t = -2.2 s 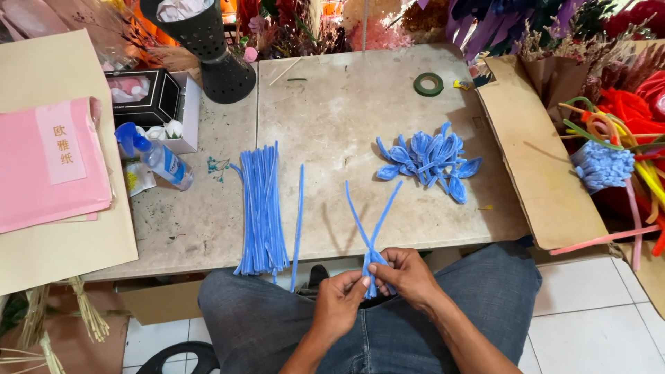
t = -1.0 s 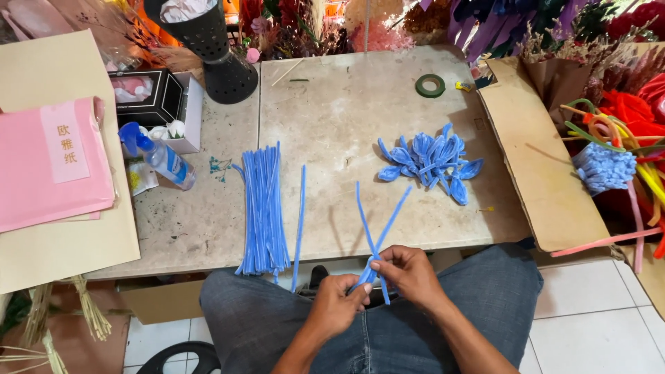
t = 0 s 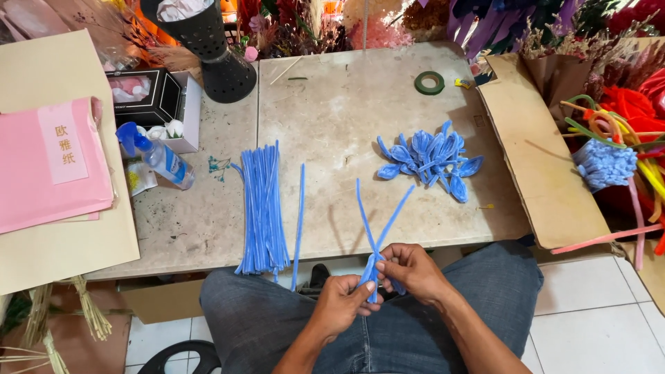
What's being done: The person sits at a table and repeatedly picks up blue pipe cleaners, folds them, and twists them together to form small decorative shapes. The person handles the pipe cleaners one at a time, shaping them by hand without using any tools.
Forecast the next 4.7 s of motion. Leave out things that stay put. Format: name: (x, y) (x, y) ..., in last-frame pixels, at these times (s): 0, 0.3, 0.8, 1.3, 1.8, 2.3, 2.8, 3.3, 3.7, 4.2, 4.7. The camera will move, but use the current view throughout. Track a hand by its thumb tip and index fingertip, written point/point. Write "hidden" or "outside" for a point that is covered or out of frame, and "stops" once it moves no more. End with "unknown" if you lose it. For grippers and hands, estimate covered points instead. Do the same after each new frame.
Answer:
left hand: (374, 282)/(381, 289) (375, 286)/(371, 303) (375, 289)/(374, 302) (365, 285)/(367, 300) (373, 277)/(376, 295) (377, 278)/(380, 291) (376, 286)/(379, 299) (366, 272)/(363, 294) (368, 273)/(368, 273) (365, 275)/(369, 282) (366, 276)/(366, 281)
right hand: (375, 263)/(378, 269) (373, 260)/(384, 275) (378, 258)/(385, 273) (381, 275)/(376, 278) (375, 273)/(380, 276) (372, 269)/(379, 274) (376, 251)/(378, 265) (373, 263)/(369, 267) (369, 269)/(363, 269) (372, 272)/(370, 274) (369, 271)/(372, 274)

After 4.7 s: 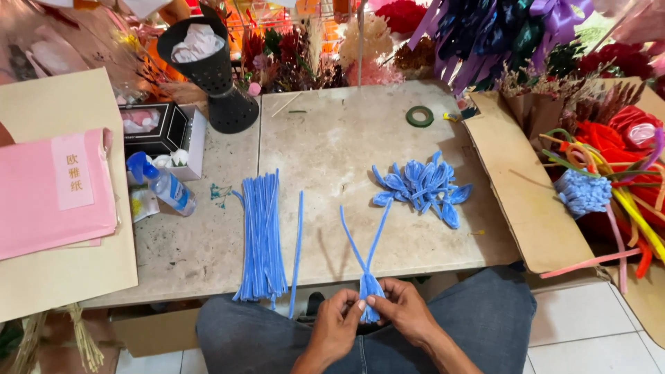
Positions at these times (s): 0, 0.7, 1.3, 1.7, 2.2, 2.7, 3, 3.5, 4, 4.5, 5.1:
folded blue pipe cleaner petal: (370, 290) (365, 281) (370, 278) (367, 277) (362, 276) (360, 275) (362, 275) (359, 273) (360, 276) (357, 272) (370, 289)
left hand: (363, 301)/(363, 306) (366, 300)/(364, 303) (368, 295)/(370, 295) (368, 295)/(371, 291) (366, 294)/(369, 291) (366, 292)/(367, 290) (368, 293)/(369, 291) (362, 290)/(365, 297) (370, 293)/(373, 297) (365, 289)/(369, 292) (367, 309)/(368, 324)
right hand: (366, 296)/(369, 299) (365, 289)/(366, 294) (368, 288)/(367, 290) (368, 288)/(361, 291) (370, 290)/(367, 284) (368, 290)/(369, 288) (370, 289)/(371, 290) (365, 290)/(367, 294) (369, 292)/(368, 295) (366, 306)/(361, 291) (370, 268)/(383, 286)

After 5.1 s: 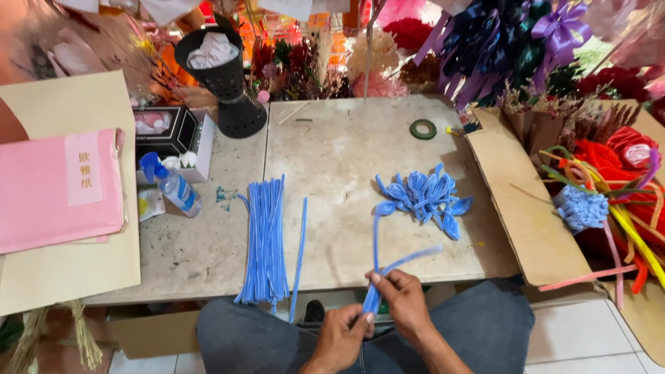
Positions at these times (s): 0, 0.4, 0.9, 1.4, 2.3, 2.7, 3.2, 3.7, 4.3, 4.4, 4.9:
folded blue pipe cleaner petal: (372, 296) (377, 305) (373, 299) (374, 305) (371, 288) (373, 294) (374, 295) (369, 281) (365, 270) stops
left hand: (369, 316)/(370, 331) (377, 320)/(376, 337) (371, 313)/(373, 325) (372, 316)/(370, 330) (365, 305)/(367, 319) (367, 307)/(367, 317) (368, 308)/(367, 321) (367, 297)/(372, 308) (365, 287)/(373, 290) (366, 286)/(372, 293) (365, 283)/(370, 287)
right hand: (373, 275)/(386, 293) (370, 287)/(379, 301) (373, 279)/(366, 287) (371, 283)/(369, 295) (388, 269)/(384, 272) (380, 279)/(382, 265) (382, 276)/(375, 280) (380, 274)/(373, 270) (375, 289)/(372, 281) (373, 290)/(370, 281) (370, 292)/(370, 283)

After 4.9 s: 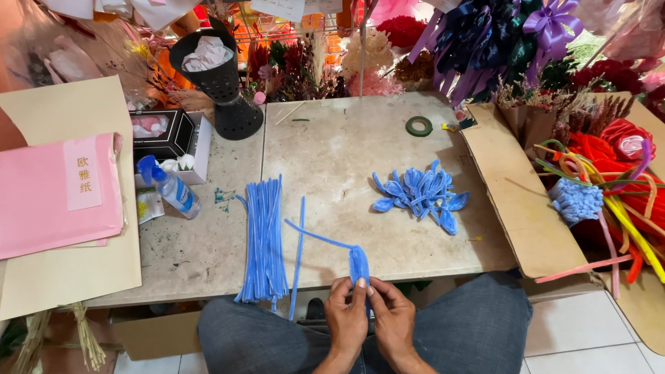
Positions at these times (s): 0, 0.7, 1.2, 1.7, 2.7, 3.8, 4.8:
folded blue pipe cleaner petal: (359, 264) (361, 264) (359, 264) (364, 271) (366, 287) (358, 303) (362, 281)
left hand: (362, 279)/(368, 283) (366, 280)/(374, 282) (363, 281)/(372, 280) (367, 285)/(381, 274) (356, 267)/(361, 285) (361, 268)/(356, 276) (375, 288)/(376, 292)
right hand: (368, 288)/(368, 279) (367, 290)/(367, 287) (371, 282)/(354, 283) (367, 292)/(364, 300) (372, 303)/(380, 321) (364, 319)/(373, 335) (371, 304)/(384, 316)

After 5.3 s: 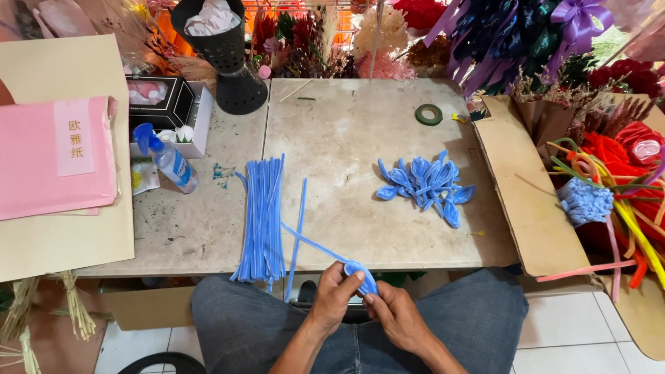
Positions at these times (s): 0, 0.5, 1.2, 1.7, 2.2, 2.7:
left hand: (362, 273)/(360, 276) (364, 274)/(364, 270) (363, 264)/(369, 265) (377, 281)/(371, 273) (372, 271)/(375, 265) (366, 266)/(358, 284)

